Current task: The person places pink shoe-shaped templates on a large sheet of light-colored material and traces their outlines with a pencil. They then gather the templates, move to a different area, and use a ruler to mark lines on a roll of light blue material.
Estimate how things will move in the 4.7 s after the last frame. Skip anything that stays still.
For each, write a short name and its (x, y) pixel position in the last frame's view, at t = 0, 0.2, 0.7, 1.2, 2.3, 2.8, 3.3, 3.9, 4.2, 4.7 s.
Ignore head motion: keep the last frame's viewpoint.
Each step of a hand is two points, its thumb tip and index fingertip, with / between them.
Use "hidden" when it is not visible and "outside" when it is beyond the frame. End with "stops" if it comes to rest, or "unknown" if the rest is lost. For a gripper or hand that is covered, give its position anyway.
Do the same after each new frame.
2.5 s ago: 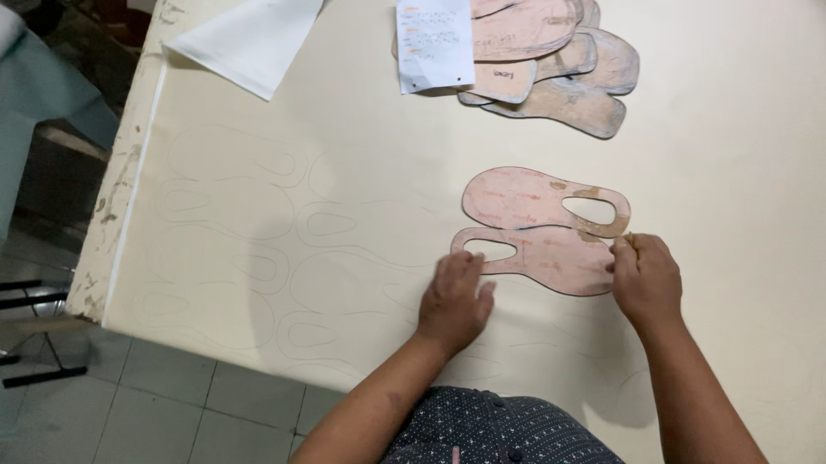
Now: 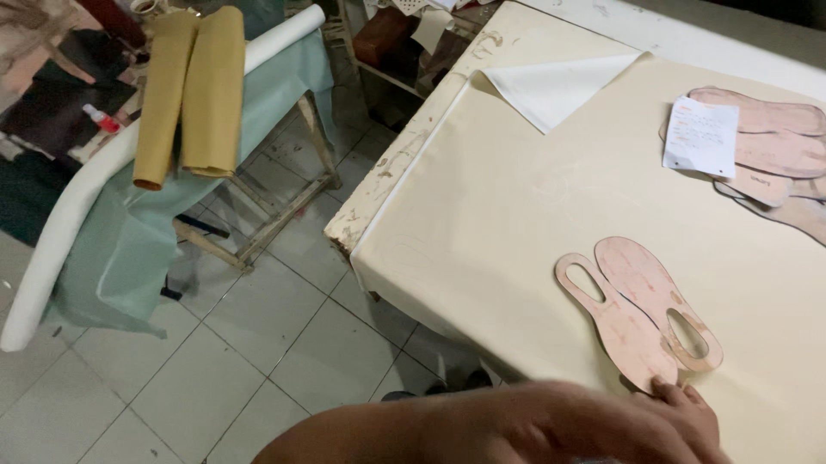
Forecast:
pink double shoe template with oval holes: (635, 309) (590, 274) (520, 232) (511, 232) (502, 229) stops
white handwritten paper note: (701, 138) (701, 138) (701, 138) (701, 138) (695, 149) (608, 178) stops
right hand: (658, 376)/(655, 378) (603, 345)/(599, 345) (547, 307)/(549, 302) (544, 316)/(560, 318) (688, 207)/(687, 209) (577, 258)/(582, 253) (551, 288)/(575, 271) (564, 272)/(580, 259) (579, 253)/(590, 242) (581, 257)/(590, 246)

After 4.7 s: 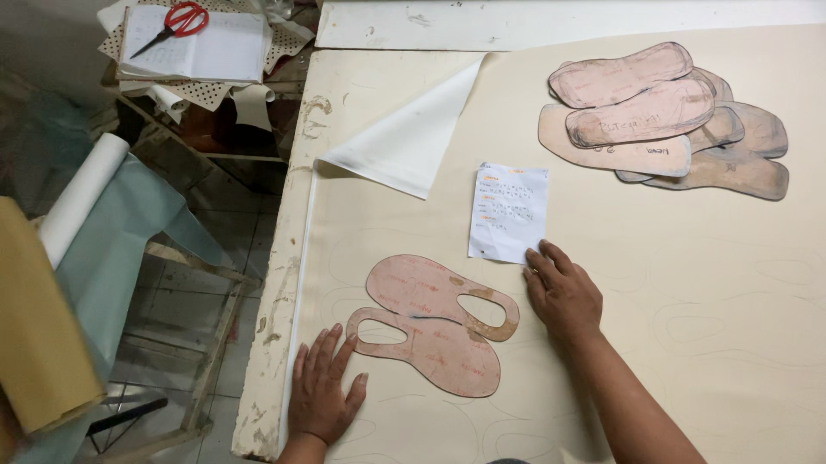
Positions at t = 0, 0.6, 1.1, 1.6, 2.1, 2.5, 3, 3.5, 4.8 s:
pink double sole template with dark outlines: (632, 94) (632, 94) (632, 94) (632, 94) (632, 94) (632, 94) (632, 94) (632, 94) (461, 368)
wide peach shoe template: (613, 151) (613, 151) (613, 151) (613, 151) (613, 151) (613, 151) (613, 151) (607, 151) (517, 343)
left hand: (361, 377)/(351, 335) (361, 377)/(351, 335) (362, 378)/(351, 335) (361, 378)/(352, 336) (362, 378)/(352, 334) (362, 377)/(353, 333) (364, 377)/(354, 335) (361, 382)/(351, 340) (396, 368)/(384, 351)
right hand: (528, 272)/(530, 255) (530, 272)/(530, 255) (527, 276)/(534, 252) (529, 275)/(536, 254) (531, 273)/(540, 255) (533, 273)/(545, 249) (537, 272)/(544, 258) (643, 168)/(697, 167) (527, 299)/(522, 287)

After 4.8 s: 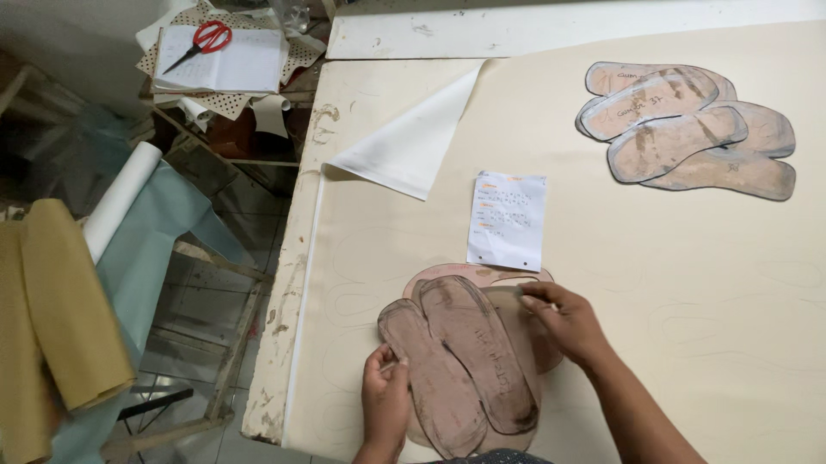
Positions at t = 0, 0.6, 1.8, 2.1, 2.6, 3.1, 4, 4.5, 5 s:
pink double shoe template with oval holes: (497, 286) (513, 309) (477, 401) (468, 375) hidden hidden hidden hidden hidden
pink double sole template with dark outlines: (458, 363) (470, 377) hidden hidden (423, 350) (419, 350) (378, 306) (381, 303) hidden
wide peach shoe template: (506, 338) (520, 361) (557, 375) (526, 348) (454, 298) hidden hidden hidden hidden
gray-edged double sole template marked 37: (661, 124) (661, 124) (661, 124) (661, 124) (660, 123) (583, 118) (435, 355) (435, 355) hidden
gray-edged double sole template marked 38: (740, 159) (740, 159) (740, 159) (740, 159) (740, 159) (740, 159) (716, 152) (674, 82) (414, 336)
left hand: (402, 365)/(392, 349) (407, 400)/(410, 393) (450, 411)/(440, 381) (447, 388)/(442, 364) (408, 379)/(405, 355) (384, 366)/(413, 352) (403, 381)/(408, 365) (403, 380)/(411, 363) (362, 360)/(380, 346)
right hand: (531, 300)/(527, 288) (516, 321)/(534, 293) (515, 372)/(532, 300) (520, 390)/(528, 286) (595, 186)/(647, 166) (640, 211)/(638, 202) (625, 175)/(657, 175) (690, 129)/(685, 127) (504, 385)/(493, 372)

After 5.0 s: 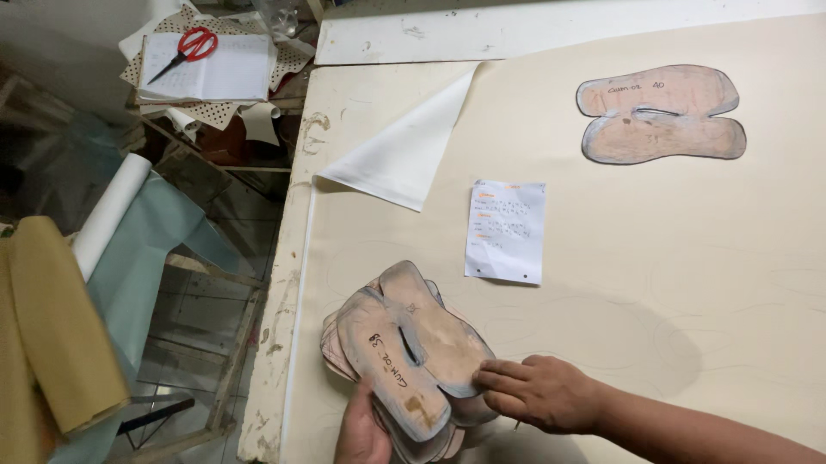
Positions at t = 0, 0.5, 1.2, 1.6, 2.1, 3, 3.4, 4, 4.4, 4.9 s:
gray-edged double sole template marked 38: (413, 351) (415, 350) (419, 346) (455, 387) hidden hidden hidden hidden hidden hidden
gray-edged double sole template marked 40: (661, 115) (666, 115) (629, 60) (353, 395) (377, 398) (388, 405) outside outside outside outside
left hand: (362, 372)/(380, 356) (390, 387)/(393, 370) (396, 379)/(402, 363) (367, 378)/(400, 359) (428, 372)/(429, 354) (404, 397)/(401, 377) outside/(279, 462) outside outside outside
right hand: (507, 397)/(495, 384) (585, 164)/(603, 154) (670, 76)/(652, 74) (491, 349)/(469, 344) (516, 325)/(514, 279) (492, 331)/(488, 301) (332, 387)/(325, 342) outside outside outside

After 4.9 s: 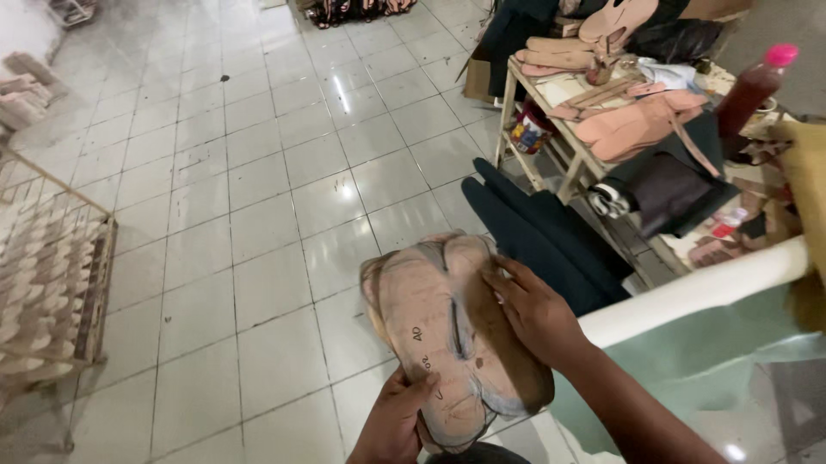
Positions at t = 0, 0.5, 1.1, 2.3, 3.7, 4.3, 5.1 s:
gray-edged double sole template marked 40: (461, 338) (414, 260) (438, 120) (558, 31) (540, 101) (551, 49) (551, 49)
bunch of slotted cardboard strips: (596, 97) (596, 97) (596, 97) (599, 155) (632, 171) (589, 93) (509, 118)
left hand: (433, 372)/(441, 355) (396, 292)/(407, 293) (421, 161)/(433, 169) (520, 60)/(532, 63) (514, 115)/(520, 122) (541, 117)/(545, 135) (490, 147)/(496, 158)
right hand: (500, 298)/(487, 270) (469, 258)/(465, 237) (476, 157)/(483, 135) (566, 181)/(594, 197) (587, 214)/(598, 218) (554, 151)/(559, 155) (474, 170)/(483, 188)

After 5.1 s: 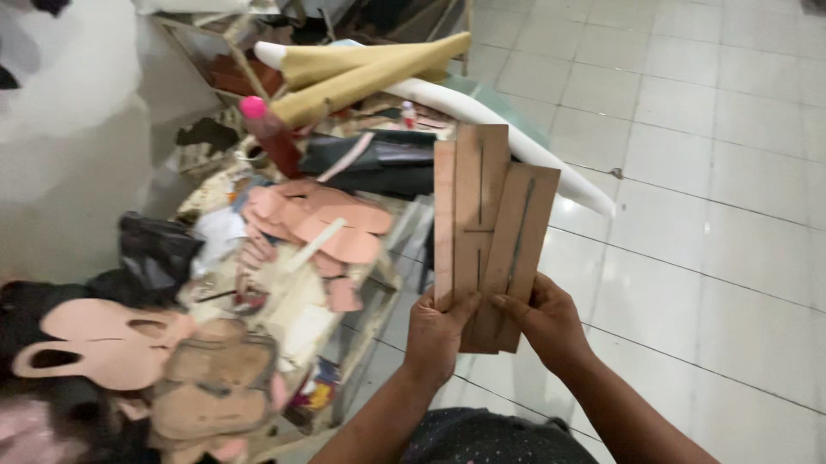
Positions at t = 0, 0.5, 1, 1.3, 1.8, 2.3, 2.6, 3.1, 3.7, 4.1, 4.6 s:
bunch of slotted cardboard strips: (488, 238) (630, 185) (733, 93) (766, 46) outside outside outside outside outside outside outside
left hand: (471, 295)/(474, 283) (584, 235)/(595, 232) (680, 152)/(692, 162) (725, 104)/(732, 114) (716, 49)/(717, 56) outside outside outside outside outside outside
right hand: (501, 298)/(502, 283) (619, 231)/(615, 217) (707, 159)/(685, 154) (729, 120)/(710, 120) (734, 60)/(716, 64) outside outside outside outside outside outside

